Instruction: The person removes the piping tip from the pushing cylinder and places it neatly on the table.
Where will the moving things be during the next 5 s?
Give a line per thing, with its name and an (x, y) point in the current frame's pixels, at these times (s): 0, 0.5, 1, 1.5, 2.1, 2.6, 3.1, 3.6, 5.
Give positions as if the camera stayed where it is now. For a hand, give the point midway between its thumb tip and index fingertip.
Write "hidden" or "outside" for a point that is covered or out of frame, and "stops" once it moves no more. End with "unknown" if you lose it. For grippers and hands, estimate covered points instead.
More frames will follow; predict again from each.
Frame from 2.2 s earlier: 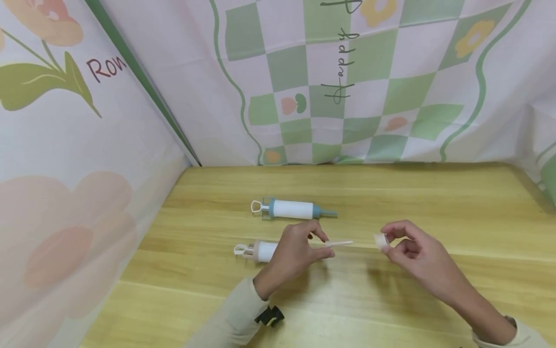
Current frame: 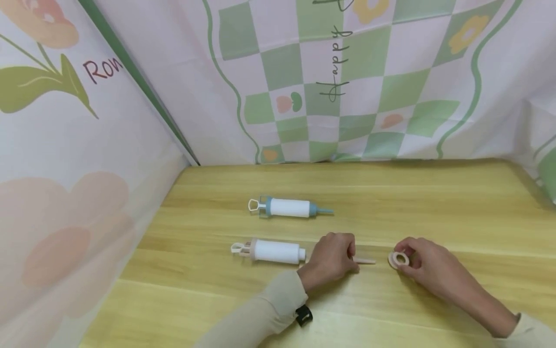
left hand: (367, 265) (368, 264) (370, 265) (370, 263) (369, 264) (365, 255) (355, 251) (340, 236) (285, 208)
right hand: (408, 260) (407, 262) (408, 258) (410, 258) (408, 255) (403, 250) (388, 244) (370, 235) (354, 211)

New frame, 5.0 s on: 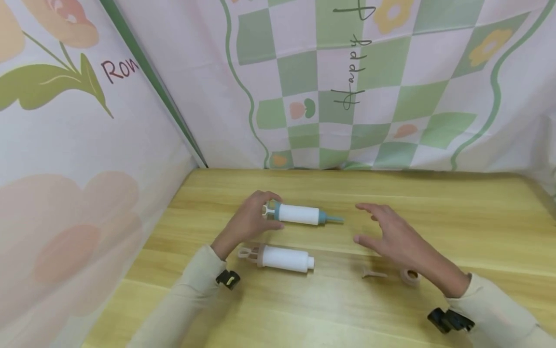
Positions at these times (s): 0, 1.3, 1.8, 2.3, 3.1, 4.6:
left hand: (294, 214) (278, 209) (283, 210) (287, 211) (292, 213) (295, 211)
right hand: (366, 220) (360, 210) (356, 212) (348, 213) (337, 214) (342, 212)

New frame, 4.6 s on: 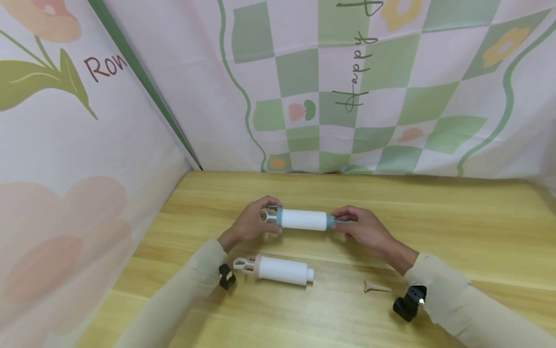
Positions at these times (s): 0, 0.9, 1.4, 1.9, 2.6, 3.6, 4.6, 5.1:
white piping cylinder with blue collar: (300, 219) (318, 224) (329, 230) (334, 232) (333, 237) stops
blue screw ring: (330, 222) (355, 228) (369, 234) (376, 238) (375, 242) (371, 240) stops
blue piping tip: (343, 223) (371, 230) (386, 237) (395, 241) hidden (390, 241) stops
left hand: (294, 218) (307, 224) (316, 230) (319, 230) (318, 232) stops
right hand: (343, 219) (368, 224) (384, 231) (391, 234) (393, 234) (384, 233) stops

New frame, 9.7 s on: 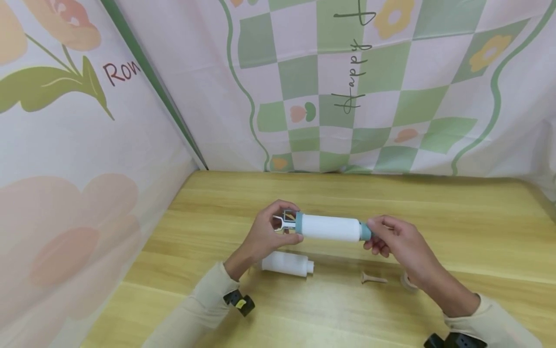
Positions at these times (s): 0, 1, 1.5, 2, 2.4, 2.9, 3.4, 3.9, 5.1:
white piping cylinder with blue collar: (326, 227) (326, 227) (326, 226) (322, 225) (321, 224) (309, 207) (296, 194) (295, 200) (295, 209)
left hand: (312, 224) (311, 223) (311, 223) (308, 222) (306, 221) (296, 212) (286, 200) (287, 203) (286, 209)

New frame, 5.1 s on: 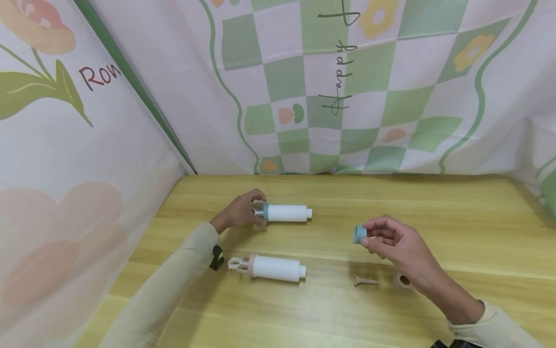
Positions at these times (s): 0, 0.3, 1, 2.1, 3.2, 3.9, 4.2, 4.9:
blue screw ring: (360, 235) (359, 235) (357, 233) (351, 241) (337, 238) stops
left hand: (277, 212) (271, 204) (289, 205) (346, 243) stops
right hand: (376, 233) (374, 233) (373, 231) (367, 238) (369, 243) (369, 243) (366, 244) (360, 243)

